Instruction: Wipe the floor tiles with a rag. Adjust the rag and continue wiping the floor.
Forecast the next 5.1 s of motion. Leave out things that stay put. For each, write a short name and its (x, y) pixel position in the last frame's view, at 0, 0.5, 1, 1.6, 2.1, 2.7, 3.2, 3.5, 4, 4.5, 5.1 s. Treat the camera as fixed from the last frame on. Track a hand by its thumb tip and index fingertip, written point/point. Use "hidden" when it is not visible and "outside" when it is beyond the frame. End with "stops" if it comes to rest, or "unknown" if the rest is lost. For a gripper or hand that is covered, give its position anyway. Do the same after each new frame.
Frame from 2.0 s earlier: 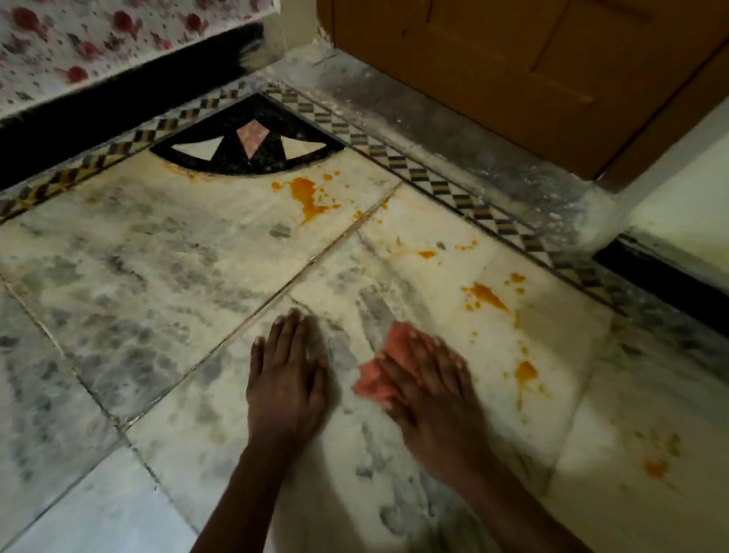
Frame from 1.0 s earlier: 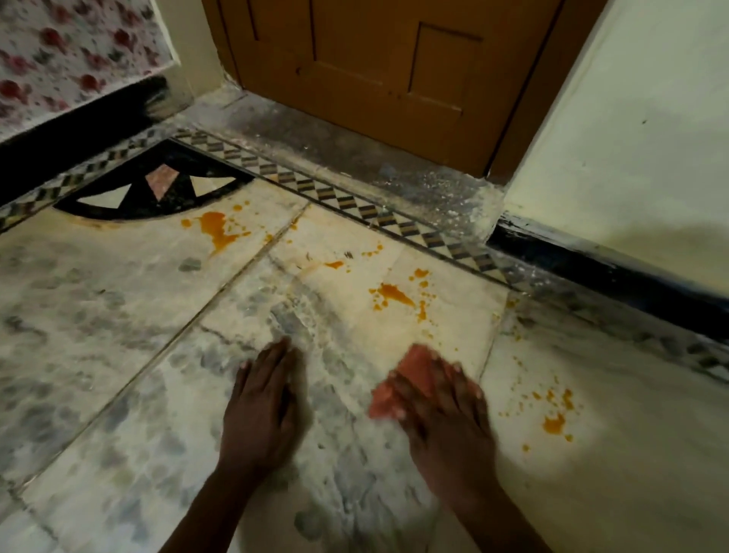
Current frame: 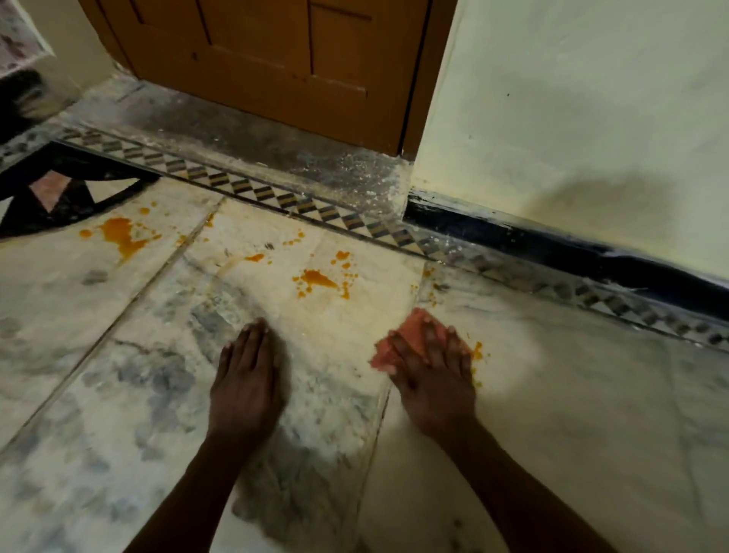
pink cleaning rag: (415, 337) (446, 316) (441, 295) (400, 302) (367, 302) (399, 264) (384, 268) (343, 322) (314, 324) (297, 347) (292, 357)
left hand: (273, 366)/(265, 336) (293, 365)/(284, 334) (294, 364)/(287, 332) (276, 356)/(280, 327) (242, 316)/(226, 294) (239, 317)/(226, 294) (238, 319)/(226, 293) (234, 326)/(231, 297) (282, 330)/(283, 345) (288, 311)/(296, 321) (268, 318)/(283, 321)
right hand: (393, 367)/(396, 335) (417, 338)/(423, 310) (422, 313)/(429, 287) (417, 312)/(430, 293) (342, 334)/(357, 296) (369, 274)/(397, 252) (354, 278)/(373, 259) (340, 325)/(334, 309) (337, 284)/(322, 286) (320, 331)/(297, 344) (312, 346)/(295, 341)

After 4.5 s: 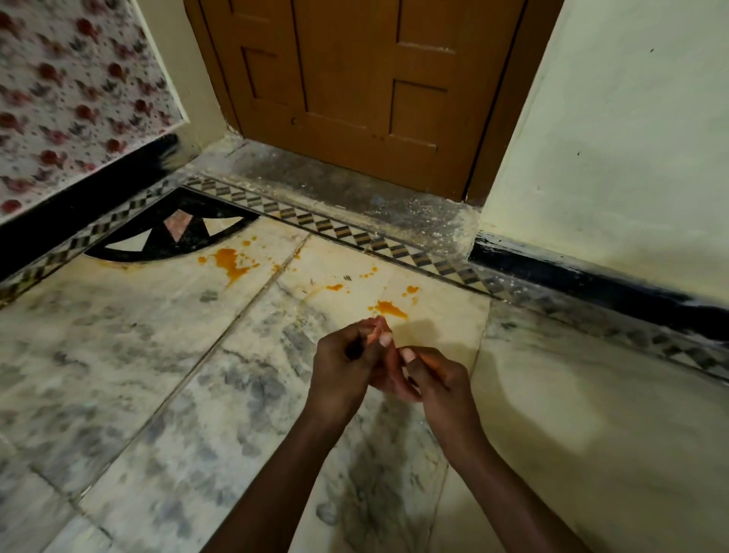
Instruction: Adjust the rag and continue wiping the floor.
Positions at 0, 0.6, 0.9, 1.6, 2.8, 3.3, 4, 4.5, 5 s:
pink cleaning rag: (390, 365) (383, 374) (396, 374) (402, 373) (405, 390) (404, 385) (447, 354) (430, 353) (426, 300)
left hand: (384, 333)/(389, 342) (363, 338)/(376, 342) (382, 363)/(374, 342) (392, 358)/(399, 356) (340, 366)/(391, 376) (379, 378)/(361, 344) (416, 348)/(420, 338) (333, 366)/(327, 346) (302, 337)/(287, 317)
right hand: (410, 352)/(391, 362) (400, 366)/(387, 359) (408, 355)/(402, 346) (420, 347)/(410, 349) (415, 355)/(406, 342) (424, 367)/(445, 337) (475, 360)/(475, 347) (417, 366)/(434, 336) (408, 308)/(428, 287)

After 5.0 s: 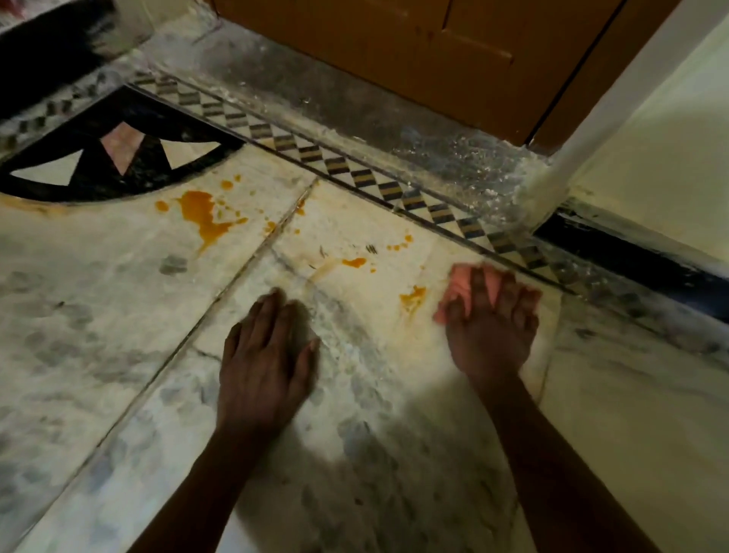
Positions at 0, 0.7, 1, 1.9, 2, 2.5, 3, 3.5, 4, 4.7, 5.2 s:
pink cleaning rag: (481, 291) (446, 327) (395, 287) (365, 310) (397, 275) (392, 237) (329, 206) (262, 185) (205, 200) (199, 159) (191, 200)
left hand: (311, 341)/(289, 306) (309, 340)/(287, 304) (307, 338)/(286, 304) (303, 335)/(261, 300) (304, 336)/(263, 298) (150, 285)/(116, 251) (112, 277)/(80, 256) (109, 278)/(75, 256) stops
right hand: (457, 302)/(483, 271) (425, 349)/(429, 310) (373, 303)/(386, 258) (348, 342)/(343, 293) (379, 294)/(392, 257) (358, 246)/(381, 221) (298, 219)/(327, 193) (233, 201)/(252, 167) (185, 213)/(189, 179) (166, 174)/(188, 147) (162, 220)/(167, 182)

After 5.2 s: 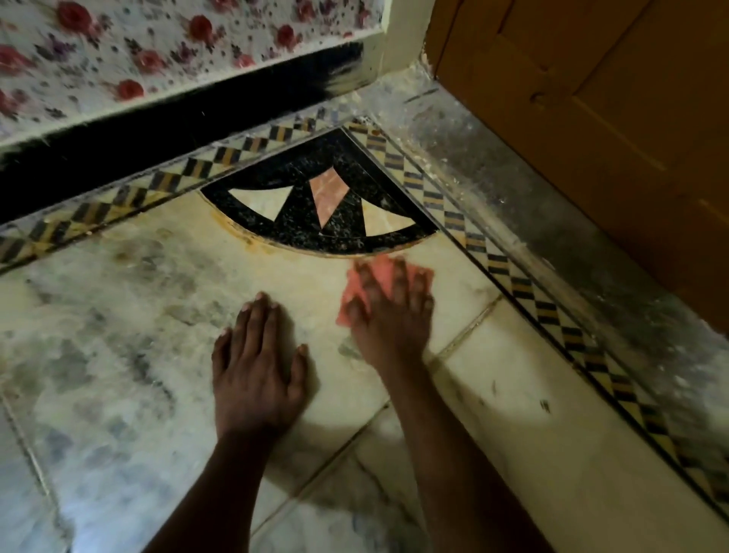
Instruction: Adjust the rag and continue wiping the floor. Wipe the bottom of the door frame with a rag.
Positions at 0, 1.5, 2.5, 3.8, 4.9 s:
pink cleaning rag: (385, 285) (349, 343) (388, 243) (315, 353) (413, 354)
left hand: (299, 349)/(267, 308) (177, 322)/(153, 280) (182, 321)/(159, 283) (181, 318)/(157, 281) (251, 457)/(244, 403)
right hand: (353, 296)/(368, 258) (321, 359)/(340, 314) (361, 241)/(389, 222) (287, 376)/(297, 328) (380, 368)/(399, 330)

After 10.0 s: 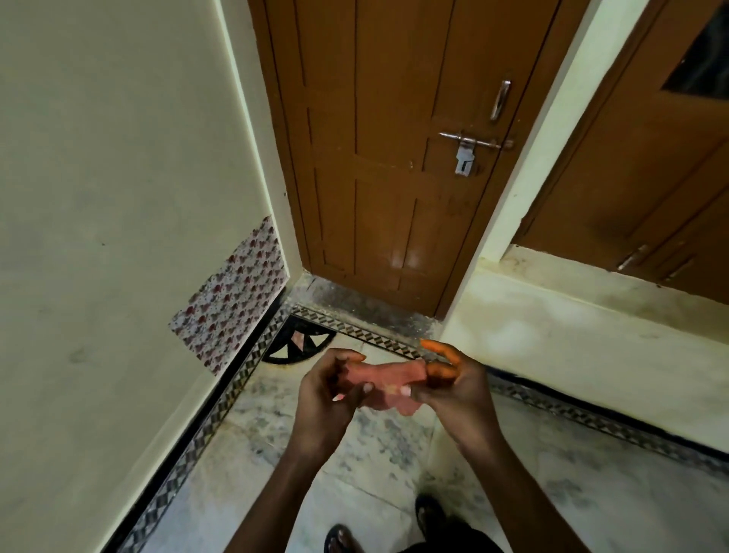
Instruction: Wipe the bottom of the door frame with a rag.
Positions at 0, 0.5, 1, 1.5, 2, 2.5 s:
pink cleaning rag: (385, 382) (502, 346) (588, 277) (571, 240) (530, 246) (533, 240)
left hand: (368, 388)/(360, 362) (479, 336)/(481, 329) (586, 274)/(562, 253) (553, 227)/(557, 228) (515, 258)/(519, 239) (527, 250)/(523, 241)
right hand: (401, 395)/(414, 346) (515, 340)/(517, 331) (598, 275)/(606, 253) (580, 244)/(578, 233) (544, 253)/(543, 245) (541, 253)/(537, 250)

